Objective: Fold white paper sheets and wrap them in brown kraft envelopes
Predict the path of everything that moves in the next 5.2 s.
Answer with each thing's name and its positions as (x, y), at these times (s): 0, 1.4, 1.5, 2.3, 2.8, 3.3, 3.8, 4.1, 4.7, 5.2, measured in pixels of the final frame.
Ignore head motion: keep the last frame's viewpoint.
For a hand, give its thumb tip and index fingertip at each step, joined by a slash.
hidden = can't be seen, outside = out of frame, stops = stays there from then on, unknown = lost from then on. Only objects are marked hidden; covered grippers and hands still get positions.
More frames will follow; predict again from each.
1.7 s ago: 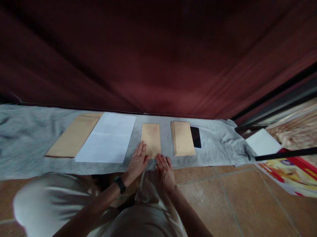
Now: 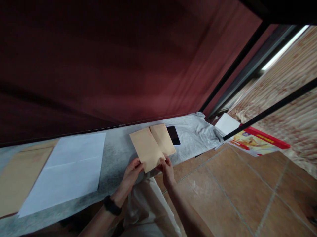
brown kraft envelope: (147, 149) (162, 141) stops
left hand: (146, 164)/(146, 162) (159, 152)/(157, 149) (159, 154)/(157, 149) (157, 156)/(155, 146) (157, 160)/(159, 148) (157, 161)/(159, 151) (157, 161)/(159, 152) (155, 163)/(158, 154) (100, 186)/(87, 180) (84, 191)/(88, 182)
right hand: (161, 158)/(160, 158) (174, 150)/(173, 149) (174, 150)/(173, 149) (173, 150)/(172, 148) (173, 150)/(172, 148) (173, 151)/(173, 148) (172, 152)/(173, 148) (173, 153)/(174, 148) (157, 165)/(156, 158) (142, 167)/(139, 163)

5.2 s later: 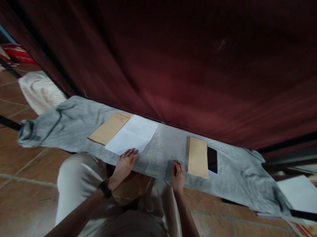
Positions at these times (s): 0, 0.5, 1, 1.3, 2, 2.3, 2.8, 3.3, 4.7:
white paper sheet: (133, 135) (158, 150) (164, 152) (164, 152) (164, 150) (165, 150) (164, 151) (162, 153) (163, 160)
left hand: (135, 156)/(138, 152) (165, 176)/(171, 169) (147, 157)/(147, 149) (147, 157)/(150, 149) (160, 155)/(159, 145) (156, 157)/(154, 146) (150, 173)/(157, 163) (145, 171)/(158, 166) (144, 167)/(150, 165)
right hand: (175, 168)/(173, 162) (173, 159)/(170, 157) (177, 159)/(176, 158) (178, 160)/(180, 153) (167, 154)/(171, 146) (171, 157)/(176, 149) (173, 164)/(177, 156) (170, 178)/(173, 166) (181, 179)/(175, 173)

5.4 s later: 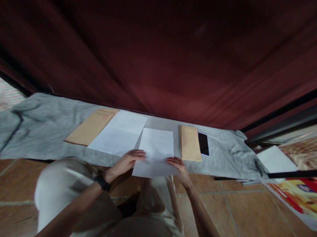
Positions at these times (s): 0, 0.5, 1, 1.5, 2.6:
white paper sheet: (156, 152) (159, 142) (157, 140) stops
left hand: (138, 159)/(146, 159) (144, 146)/(141, 151) (143, 142)/(142, 146) (144, 139)/(142, 141) (153, 140)/(154, 134)
right hand: (171, 166)/(166, 162) (173, 150)/(174, 150) (173, 145)/(175, 142) (172, 142)/(174, 140) (160, 143)/(162, 136)

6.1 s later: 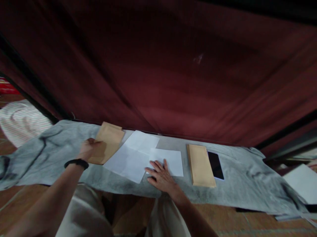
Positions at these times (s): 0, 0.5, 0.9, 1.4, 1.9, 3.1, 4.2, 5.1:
white paper sheet: (165, 162) (165, 162) (166, 161) (166, 160) (165, 161) (168, 161) (165, 161) (169, 157)
right hand: (148, 180)/(145, 170) (155, 172)/(153, 164) (168, 169)/(168, 160) (168, 161)/(168, 154) (170, 160)/(174, 152) (174, 178)/(179, 167) (172, 156)/(172, 149) (181, 156)/(181, 160)

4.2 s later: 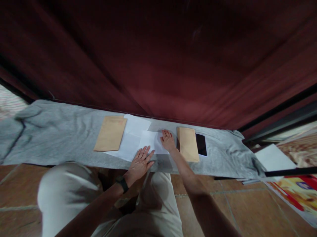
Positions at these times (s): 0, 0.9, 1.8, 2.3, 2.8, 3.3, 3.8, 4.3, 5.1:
white paper sheet: (155, 142) (159, 138) (158, 147) stops
left hand: (153, 162)/(154, 152) (151, 158)/(151, 147) (157, 153)/(159, 145) (157, 144)/(156, 136) (156, 152)/(158, 144) (152, 160)/(152, 150) (152, 166)/(157, 157) (148, 162)/(156, 158) (148, 154)/(148, 156)
right hand: (162, 138)/(162, 132) (170, 138)/(170, 141) (166, 151)/(166, 144) (159, 141)/(160, 135) (164, 146)/(165, 139) (167, 160)/(167, 150) (166, 165)/(168, 154) (166, 166)/(166, 155) (169, 159)/(167, 159)

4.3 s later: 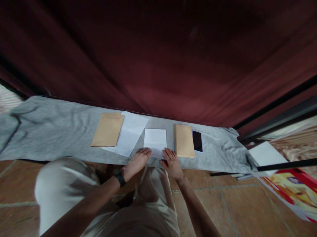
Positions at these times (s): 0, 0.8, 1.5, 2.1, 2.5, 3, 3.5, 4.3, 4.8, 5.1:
left hand: (145, 157)/(153, 154) (145, 150)/(145, 152) (146, 145)/(143, 150) (147, 143)/(145, 144) (147, 143)/(145, 142) (146, 143)/(145, 139) (154, 145)/(152, 137) (151, 146)/(152, 138) (150, 148)/(149, 139) (153, 154)/(156, 146)
right hand: (163, 161)/(162, 151) (166, 154)/(163, 155) (166, 149)/(165, 151) (166, 148)/(167, 144) (160, 145)/(161, 139) (151, 145)/(154, 138) (157, 146)/(161, 139) (155, 145)/(158, 138) (161, 149)/(165, 142) (162, 151)/(166, 143)

